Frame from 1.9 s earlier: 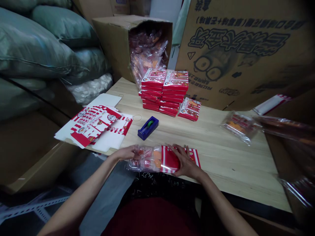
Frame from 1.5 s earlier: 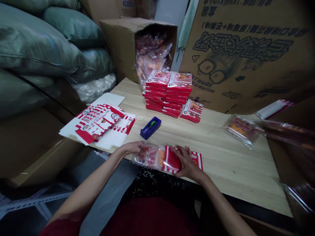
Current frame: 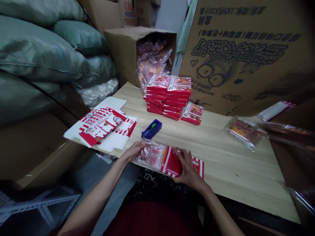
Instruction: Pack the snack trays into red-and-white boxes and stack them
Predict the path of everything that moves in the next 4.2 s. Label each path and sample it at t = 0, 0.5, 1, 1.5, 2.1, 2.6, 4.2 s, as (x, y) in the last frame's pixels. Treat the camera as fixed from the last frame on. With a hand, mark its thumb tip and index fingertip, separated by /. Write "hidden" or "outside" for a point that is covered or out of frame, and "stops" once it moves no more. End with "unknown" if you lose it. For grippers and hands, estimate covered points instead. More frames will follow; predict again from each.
red-and-white snack box: (182, 165) (178, 160) (175, 157) (187, 155) (193, 158) (192, 156) (177, 198)
plastic-wrapped snack tray: (154, 155) (152, 151) (161, 144) (186, 143) (193, 155) (192, 152) hidden
left hand: (150, 143)/(150, 146) (150, 140)/(152, 144) (158, 146)/(161, 144) (182, 148)/(175, 129) (186, 150)/(185, 138) (184, 145)/(188, 141) unknown
right hand: (174, 175)/(174, 148) (170, 173)/(170, 148) (166, 166)/(176, 141) (179, 158)/(214, 151) (204, 155)/(202, 154) (207, 152)/(204, 150) (189, 176)/(189, 171)

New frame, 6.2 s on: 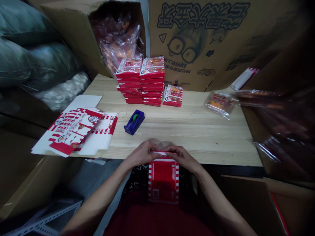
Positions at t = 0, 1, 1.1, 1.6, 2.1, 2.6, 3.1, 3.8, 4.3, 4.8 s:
left hand: (162, 157)/(164, 155) (160, 161)/(167, 160) (159, 163)/(168, 161) (157, 160)/(163, 160) (156, 169)/(166, 156) (159, 163)/(166, 157) (159, 159)/(163, 158) (168, 167)/(175, 158) (160, 166)/(163, 158) (158, 161)/(160, 155)
right hand: (166, 153)/(163, 154) (171, 159)/(164, 158) (173, 161)/(164, 157) (167, 158)/(161, 158) (174, 164)/(165, 155) (175, 165)/(166, 156) (170, 159)/(163, 157) (176, 165)/(168, 153) (175, 168)/(169, 156) (173, 164)/(171, 155)

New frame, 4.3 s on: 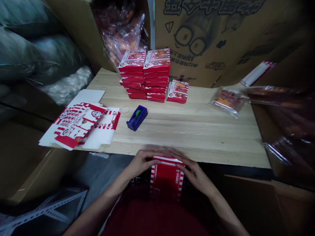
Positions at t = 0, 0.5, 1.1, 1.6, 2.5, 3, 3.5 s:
red-and-white snack box: (166, 179) (167, 177) (166, 177) (166, 168) (173, 138) (175, 136) (177, 136)
left hand: (162, 163)/(165, 155) (160, 158)/(163, 153) (160, 159)/(164, 152) (162, 154)/(167, 152) (131, 117)/(132, 119) (135, 127)/(136, 127) (177, 129)/(160, 117)
right hand: (177, 166)/(171, 153) (176, 162)/(173, 152) (176, 163)/(172, 153) (173, 156)/(169, 150) (182, 138)/(177, 133) (182, 136)/(177, 133) (182, 139)/(182, 126)

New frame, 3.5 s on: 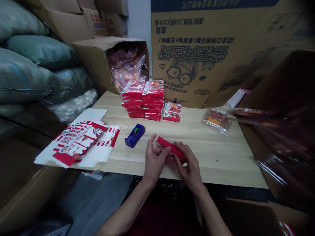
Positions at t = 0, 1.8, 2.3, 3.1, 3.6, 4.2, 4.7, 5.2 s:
red-and-white snack box: (170, 152) (170, 107) stops
red-and-white snack box: (80, 142) (83, 139) (134, 153) (165, 166) (168, 169) (161, 173) (159, 188) (159, 191)
left hand: (170, 146)/(156, 135) (97, 140)/(93, 136) (122, 149)/(125, 144) (152, 161)/(148, 149) (164, 174)/(167, 174) (148, 156)/(148, 146) (146, 161)/(149, 161) (151, 162)/(152, 166)
right hand: (175, 155)/(173, 143) (175, 109)/(180, 106) (157, 149)/(153, 142) (171, 161)/(167, 157) (167, 166)/(166, 162) (171, 169)/(168, 160) (172, 174)/(172, 161) (170, 164)/(171, 167)

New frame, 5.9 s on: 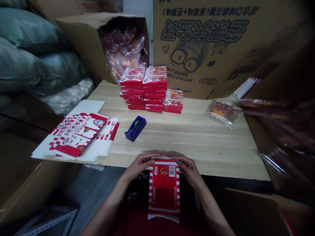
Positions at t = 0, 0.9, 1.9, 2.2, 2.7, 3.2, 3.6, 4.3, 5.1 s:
red-and-white snack box: (164, 187) (165, 189) (166, 188) (167, 192) (167, 194) (167, 191) (168, 194) (170, 198) (172, 198)
left hand: (156, 161)/(160, 155) (160, 159)/(164, 156) (163, 157)/(166, 157) (161, 162)/(168, 160) (164, 166)/(166, 164) (165, 161)/(163, 163) (163, 169)/(169, 160) (164, 176)/(170, 170) (164, 181)/(169, 177)
right hand: (176, 160)/(172, 157) (173, 159)/(167, 157) (172, 159)/(167, 155) (177, 163)/(169, 159) (176, 168)/(169, 164) (173, 163)/(168, 161) (179, 173)/(172, 162) (179, 173)/(174, 164) (187, 182)/(181, 170)

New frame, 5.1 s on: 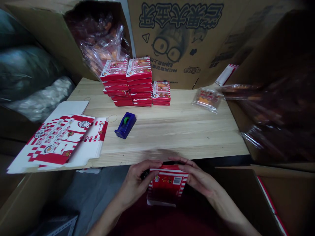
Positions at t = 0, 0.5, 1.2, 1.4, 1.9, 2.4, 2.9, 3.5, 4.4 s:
red-and-white snack box: (166, 186) (166, 185) (163, 182) (163, 179) (164, 161) (164, 154) (159, 136) (161, 151) (153, 141)
plastic-wrapped snack tray: (208, 99) (208, 99) (208, 99) (208, 99) (208, 99) (208, 99) (208, 99) (208, 99) (212, 92)
left hand: (158, 171)/(162, 166) (162, 166)/(163, 161) (154, 163)/(159, 155) (153, 155)/(157, 149) (122, 127)/(121, 131) (116, 134)/(115, 140) (157, 133)/(141, 119) (154, 136)/(157, 137) (147, 134)/(148, 129)
right hand: (180, 168)/(173, 159) (170, 169)/(166, 159) (171, 163)/(166, 157) (172, 155)/(168, 152) (178, 141)/(175, 138) (183, 139)/(181, 135) (168, 144)/(162, 139) (179, 138)/(173, 127) (205, 93)/(208, 91)

